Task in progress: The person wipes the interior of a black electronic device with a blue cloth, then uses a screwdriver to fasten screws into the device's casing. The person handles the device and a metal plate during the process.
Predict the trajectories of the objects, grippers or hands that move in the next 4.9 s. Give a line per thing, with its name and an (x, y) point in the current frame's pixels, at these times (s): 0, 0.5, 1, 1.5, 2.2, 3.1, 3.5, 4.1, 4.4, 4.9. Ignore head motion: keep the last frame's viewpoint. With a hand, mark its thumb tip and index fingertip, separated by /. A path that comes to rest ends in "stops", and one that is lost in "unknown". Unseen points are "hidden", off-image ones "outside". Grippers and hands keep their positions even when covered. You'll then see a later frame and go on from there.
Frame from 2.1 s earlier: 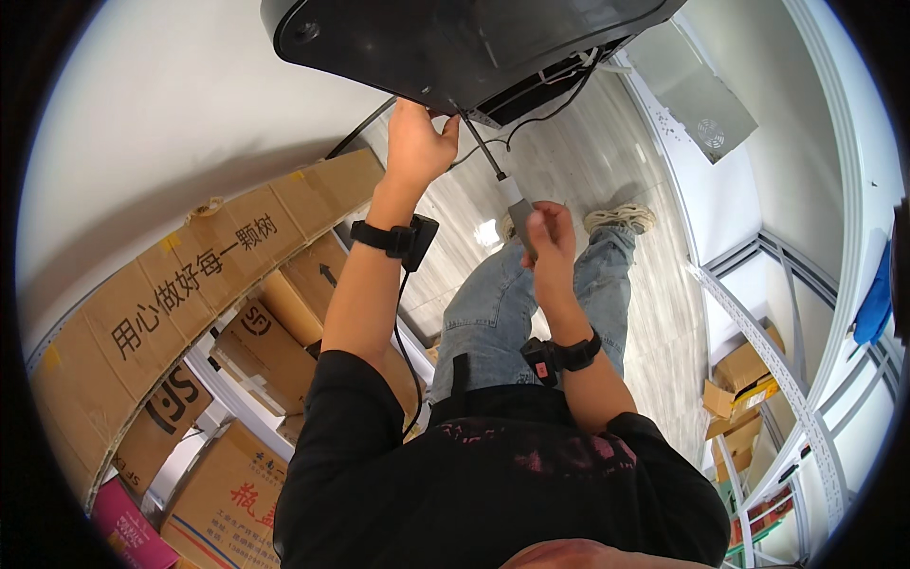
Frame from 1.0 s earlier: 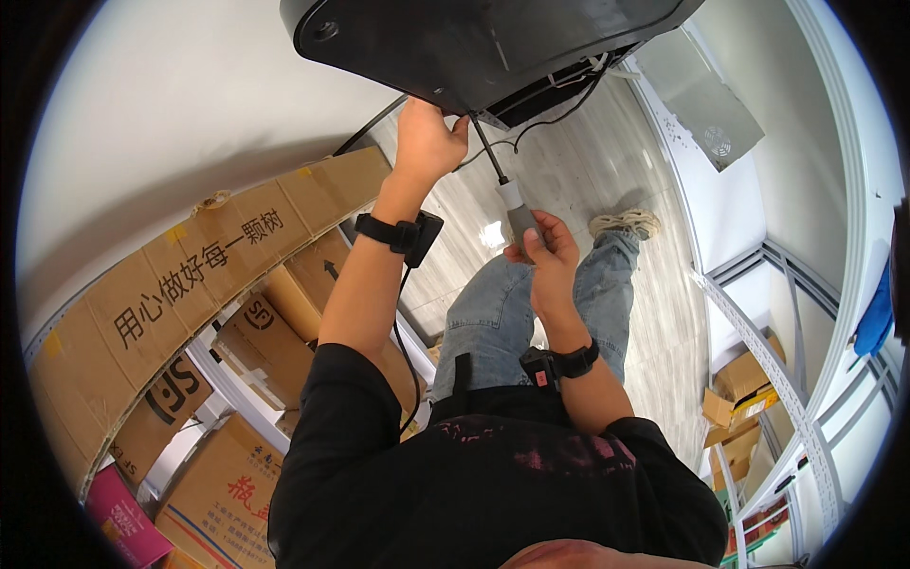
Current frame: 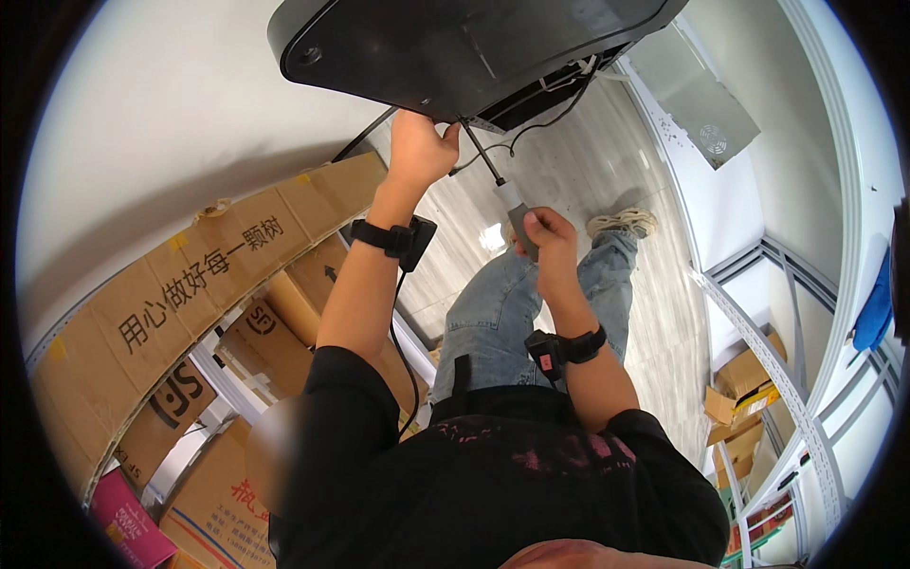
grey-handled screwdriver: (506, 191) (540, 222) (783, 252) (832, 267) (814, 187) (700, 138) (672, 115) (678, 97) stops
small dark screw: hidden hidden (868, 182) (863, 178) (828, 98) (658, 56) (631, 33) (627, 28) (642, 24) (639, 24)
left hand: (454, 126)/(450, 106) (452, 133)/(435, 105) (741, 149)/(737, 139) (855, 177)/(861, 170) (811, 73)/(814, 84) (641, 50)/(650, 62) (618, 35)/(626, 40) (617, 36)/(624, 42) (621, 34)/(628, 39) (625, 35)/(635, 38)
right hand: (526, 212)/(517, 219) (564, 238)/(545, 246) (781, 287)/(775, 266) (827, 295)/(825, 280) (823, 227)/(815, 206) (711, 169)/(710, 153) (680, 143)/(684, 130) (687, 132)/(698, 115) stops

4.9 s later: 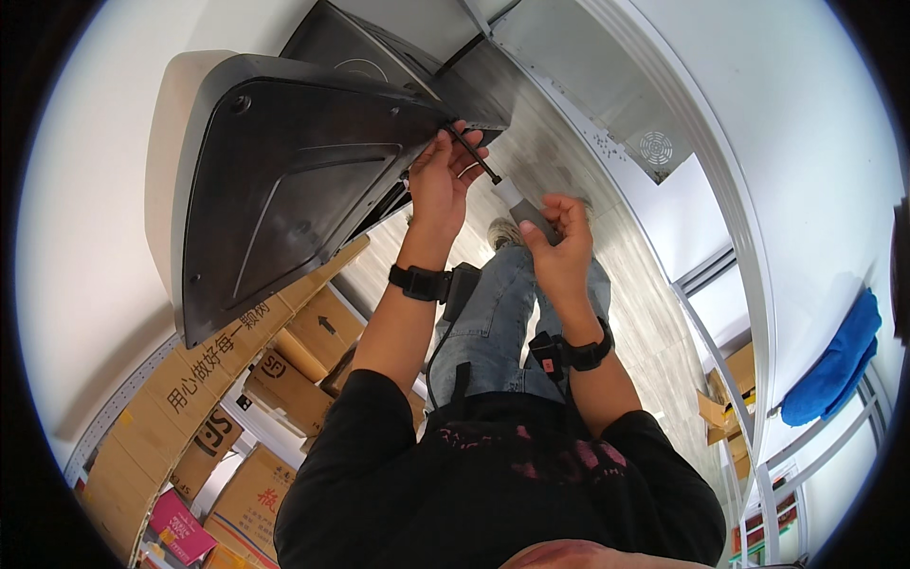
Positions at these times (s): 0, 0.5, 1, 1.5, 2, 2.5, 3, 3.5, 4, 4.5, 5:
grey-handled screwdriver: (503, 188) (507, 187) (508, 185) (509, 183) (507, 185) (511, 193) (534, 235) (593, 170) (675, 186) (634, 189) (583, 166)
left hand: (442, 133)/(463, 124) (462, 137)/(479, 137) (470, 140)/(485, 142) (473, 142)/(489, 145) (472, 145)/(489, 150) (481, 150)/(494, 157) (531, 202)/(533, 209) (558, 170)/(562, 171) (569, 157)/(570, 156) (593, 152)/(593, 140) (592, 176)/(591, 161)
right hand: (524, 219)/(544, 199) (532, 220)/(544, 209) (537, 219)/(547, 210) (546, 213)/(545, 209) (540, 211)/(537, 216) (527, 236)/(536, 213) (520, 262)/(528, 250) (578, 180)/(582, 182) (658, 175)/(659, 184) (624, 183)/(629, 184) (595, 173)/(599, 169)

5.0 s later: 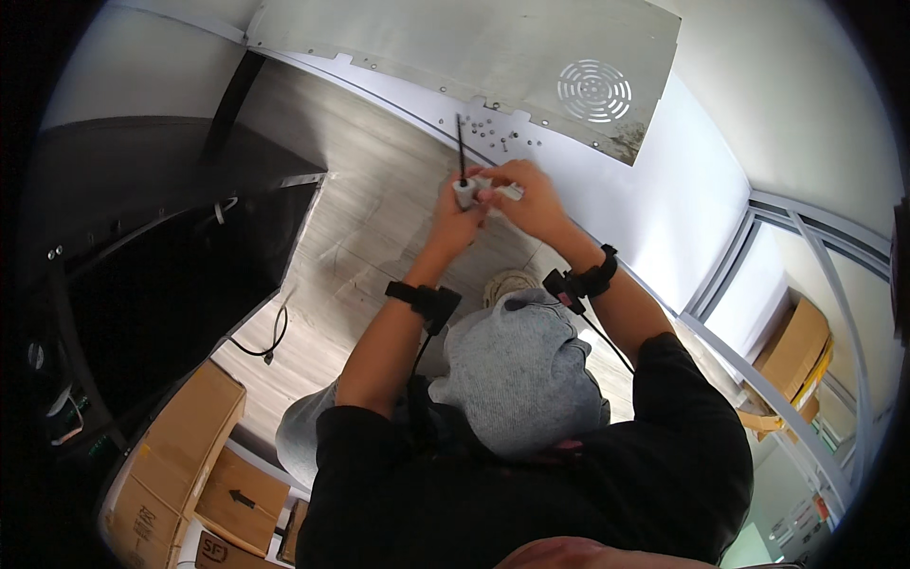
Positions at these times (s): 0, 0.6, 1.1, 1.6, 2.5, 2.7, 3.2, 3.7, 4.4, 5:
grey-handled screwdriver: (464, 186) (412, 214) (399, 220) (389, 229) (379, 200) (373, 195) (351, 216) (325, 216) (319, 191) (295, 314)
metal plate with round vent: (476, 54) (476, 54) (476, 54) (476, 54) (476, 54) (476, 54) (477, 20) outside outside (550, 326)
left hand: (488, 199)/(477, 170) (437, 214)/(432, 214) (423, 220)/(418, 219) (412, 227)/(408, 228) (404, 198)/(400, 198) (399, 194)/(396, 194) (365, 208)/(363, 213) (338, 205)/(343, 192) (333, 195)/(348, 125) (348, 363)/(355, 275)
right hand: (490, 191)/(495, 180) (541, 154)/(549, 139) (497, 125)/(504, 113) (508, 121)/(511, 117) (689, 153)/(683, 139) (701, 113)/(693, 101) (650, 45)/(654, 52) outside unknown

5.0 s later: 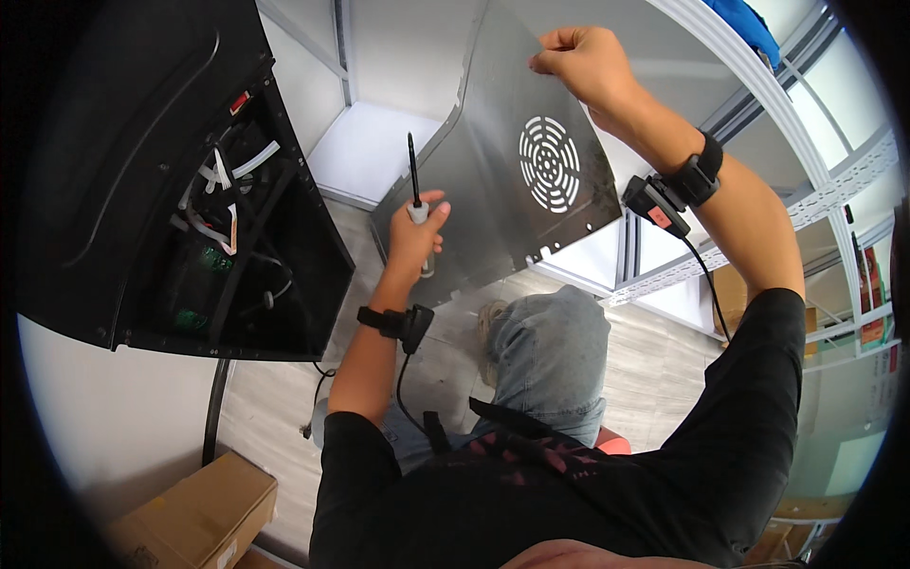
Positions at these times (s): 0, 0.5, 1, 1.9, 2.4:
grey-handled screwdriver: (418, 209) (370, 149) (344, 171) (303, 228) (297, 257)
metal plate with round vent: (495, 178) (471, 243) (463, 262) (425, 237) (406, 223)
left hand: (446, 205)/(440, 193) (394, 143)/(391, 125) (370, 162)/(372, 147) (326, 201)/(321, 202) (316, 235)/(310, 222)
right hand: (532, 62)/(535, 57) (484, 148)/(481, 137) (494, 183)/(485, 169) (616, 174)/(604, 151) (567, 90)/(557, 84)

